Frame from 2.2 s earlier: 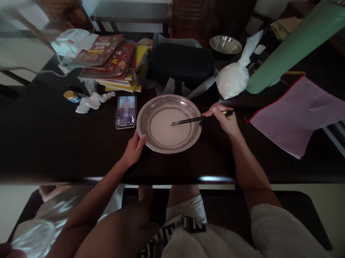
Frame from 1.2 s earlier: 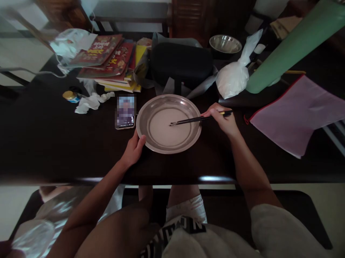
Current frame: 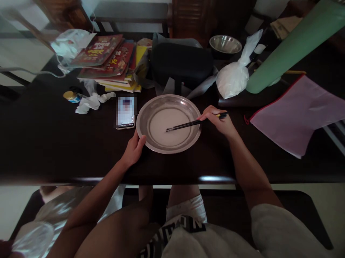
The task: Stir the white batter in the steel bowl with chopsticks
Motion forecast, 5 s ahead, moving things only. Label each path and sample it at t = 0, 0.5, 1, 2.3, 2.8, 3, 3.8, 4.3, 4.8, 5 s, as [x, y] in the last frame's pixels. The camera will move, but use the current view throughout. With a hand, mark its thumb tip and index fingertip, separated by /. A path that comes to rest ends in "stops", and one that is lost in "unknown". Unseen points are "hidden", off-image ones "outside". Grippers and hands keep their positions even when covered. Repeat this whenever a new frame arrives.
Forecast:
pair of black chopsticks: [197, 122] [203, 118] [198, 122] [203, 121] [197, 120] [201, 123] [197, 120] [203, 118] [194, 122] [203, 118]
left hand: [145, 135]/[147, 124] [144, 135]/[146, 124] [145, 135]/[146, 123] [145, 135]/[147, 125] [145, 135]/[146, 124] [145, 136]/[146, 125] [145, 134]/[146, 124] [141, 128]/[141, 126] [141, 122]/[142, 124] [140, 122]/[142, 122]
right hand: [207, 113]/[202, 120] [211, 108]/[204, 117] [208, 112]/[202, 120] [211, 109]/[204, 119] [206, 113]/[201, 119] [209, 110]/[203, 119] [206, 113]/[202, 119] [211, 108]/[204, 117] [204, 114]/[198, 121] [212, 108]/[205, 117]

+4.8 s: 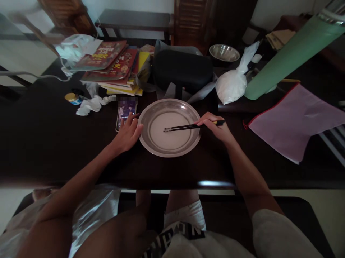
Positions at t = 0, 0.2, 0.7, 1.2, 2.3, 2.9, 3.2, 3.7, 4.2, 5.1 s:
pair of black chopsticks: [195, 126] [203, 122] [197, 126] [203, 123] [199, 127] [204, 125] [204, 123] [197, 126] [205, 124] [198, 125]
right hand: [205, 119]/[199, 125] [212, 113]/[206, 122] [207, 118]/[202, 124] [211, 114]/[205, 122] [209, 116]/[204, 124] [212, 113]/[206, 122] [214, 112]/[207, 122] [208, 117]/[203, 122] [213, 112]/[208, 121] [208, 116]/[206, 120]

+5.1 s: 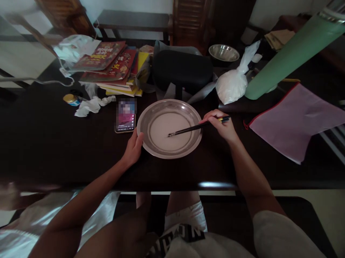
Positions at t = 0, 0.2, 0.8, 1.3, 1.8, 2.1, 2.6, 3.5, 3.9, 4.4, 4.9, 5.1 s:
pair of black chopsticks: [199, 126] [204, 127] [205, 123] [198, 128] [204, 123] [200, 123] [204, 126] [203, 123] [206, 124] [198, 126] [206, 123] [196, 125]

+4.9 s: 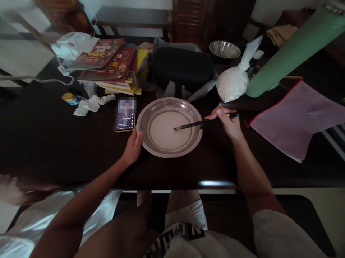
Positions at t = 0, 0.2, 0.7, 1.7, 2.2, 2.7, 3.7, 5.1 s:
pair of black chopsticks: [206, 121] [196, 124] [205, 122] [202, 121] [196, 125] [202, 121] [197, 121] [201, 122]
right hand: [214, 111]/[207, 120] [207, 117]/[201, 123] [213, 111]/[206, 121] [210, 113]/[204, 120] [207, 116]/[202, 123] [210, 113]/[204, 120] stops

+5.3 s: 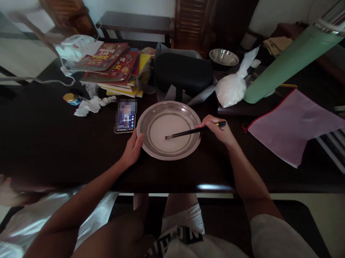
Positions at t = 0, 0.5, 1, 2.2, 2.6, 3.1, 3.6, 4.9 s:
pair of black chopsticks: [196, 130] [203, 126] [195, 131] [203, 128] [198, 131] [198, 126] [199, 130] [203, 128]

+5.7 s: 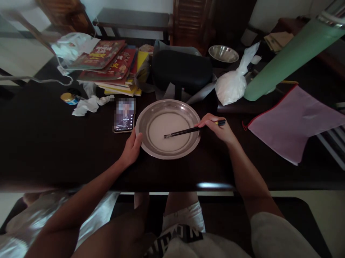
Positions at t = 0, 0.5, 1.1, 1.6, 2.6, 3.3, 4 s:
pair of black chopsticks: [195, 129] [204, 126] [199, 125] [199, 129] [198, 130] [195, 130] [195, 126]
right hand: [206, 121]/[201, 127] [211, 115]/[205, 124] [208, 118]/[202, 124] [209, 118]/[203, 126] [207, 119]/[202, 127] stops

